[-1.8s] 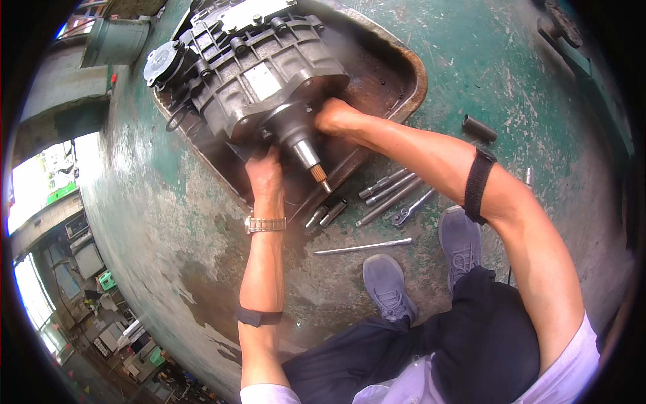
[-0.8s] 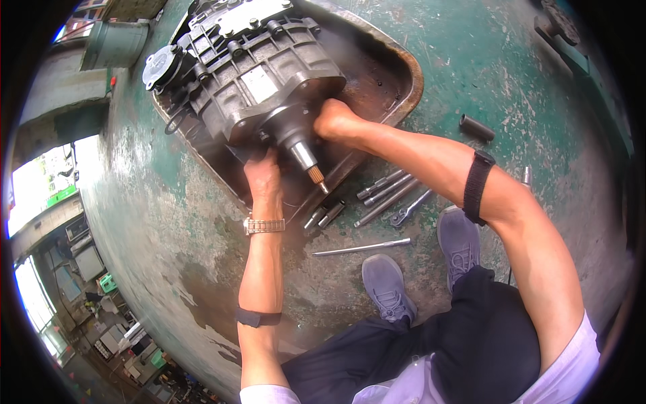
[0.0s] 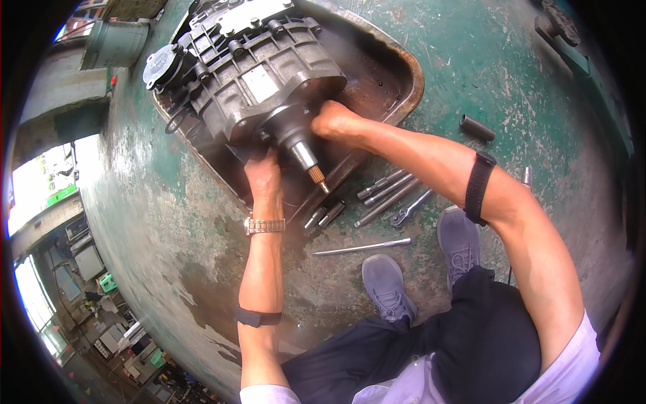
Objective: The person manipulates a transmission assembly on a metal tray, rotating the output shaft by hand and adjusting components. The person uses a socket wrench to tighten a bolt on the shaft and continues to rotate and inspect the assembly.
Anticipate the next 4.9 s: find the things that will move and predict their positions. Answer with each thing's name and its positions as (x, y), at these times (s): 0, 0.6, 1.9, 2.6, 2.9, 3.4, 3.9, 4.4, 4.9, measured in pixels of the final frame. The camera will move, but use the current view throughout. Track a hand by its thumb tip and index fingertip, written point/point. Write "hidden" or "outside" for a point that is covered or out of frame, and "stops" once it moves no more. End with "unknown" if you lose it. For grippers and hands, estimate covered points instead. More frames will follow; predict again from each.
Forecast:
left hand: (275, 142)/(272, 137) (273, 142)/(272, 138) (264, 133)/(281, 135) (268, 130)/(277, 136) (272, 128)/(273, 137) (265, 130)/(277, 136) (271, 127)/(274, 137) stops
right hand: (324, 131)/(325, 135) (320, 135)/(323, 134) (307, 115)/(328, 117) (305, 116)/(323, 117) (304, 115)/(320, 120) (304, 114)/(315, 126) (305, 112)/(310, 125) (302, 110)/(309, 126) (306, 109)/(315, 124)

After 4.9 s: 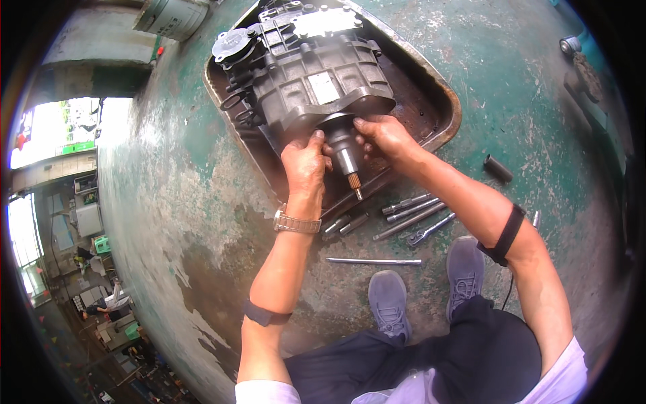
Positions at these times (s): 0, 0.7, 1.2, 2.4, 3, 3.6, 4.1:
splined transmission shaft with round flange: (343, 148) (343, 149) (354, 140) hidden (344, 146) (344, 146) (351, 140)
left hand: (321, 131)/(322, 139) (320, 130)/(324, 142) (327, 126)/(335, 136) (329, 129)/(335, 139) (321, 129)/(330, 141) (321, 131)/(319, 147) (323, 157)/(324, 165)
right hand: (356, 121)/(360, 136) (358, 122)/(366, 129) (367, 114)/(367, 123) (362, 122)/(374, 126) (358, 123)/(372, 125) (402, 102)/(413, 99) outside

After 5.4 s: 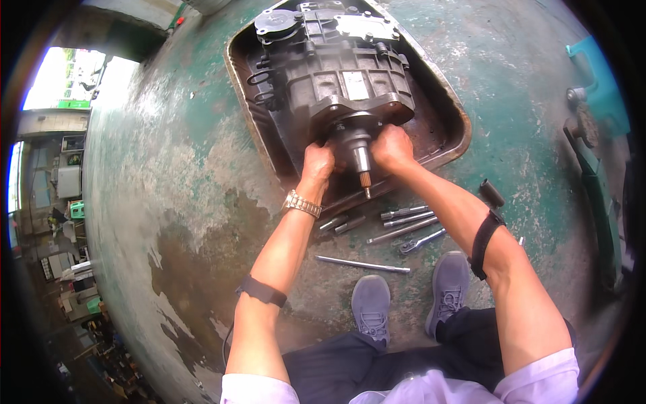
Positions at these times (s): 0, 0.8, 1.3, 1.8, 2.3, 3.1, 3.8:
right hand: (375, 143)/(382, 142) (374, 140)/(382, 143) (384, 138)/(381, 131) (383, 136)/(386, 132) (382, 135)/(374, 130) (382, 137)/(373, 131) (386, 137)/(389, 132)

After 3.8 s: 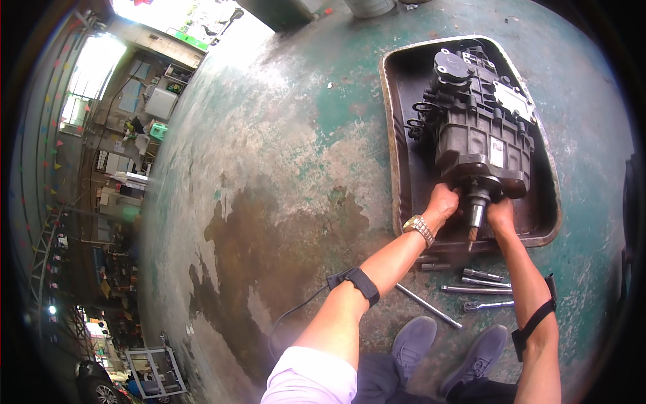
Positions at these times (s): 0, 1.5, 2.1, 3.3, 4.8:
right hand: (491, 203)/(494, 199) (482, 203)/(486, 203) (487, 204)/(486, 205) (487, 202)/(486, 210) (484, 202)/(485, 205)

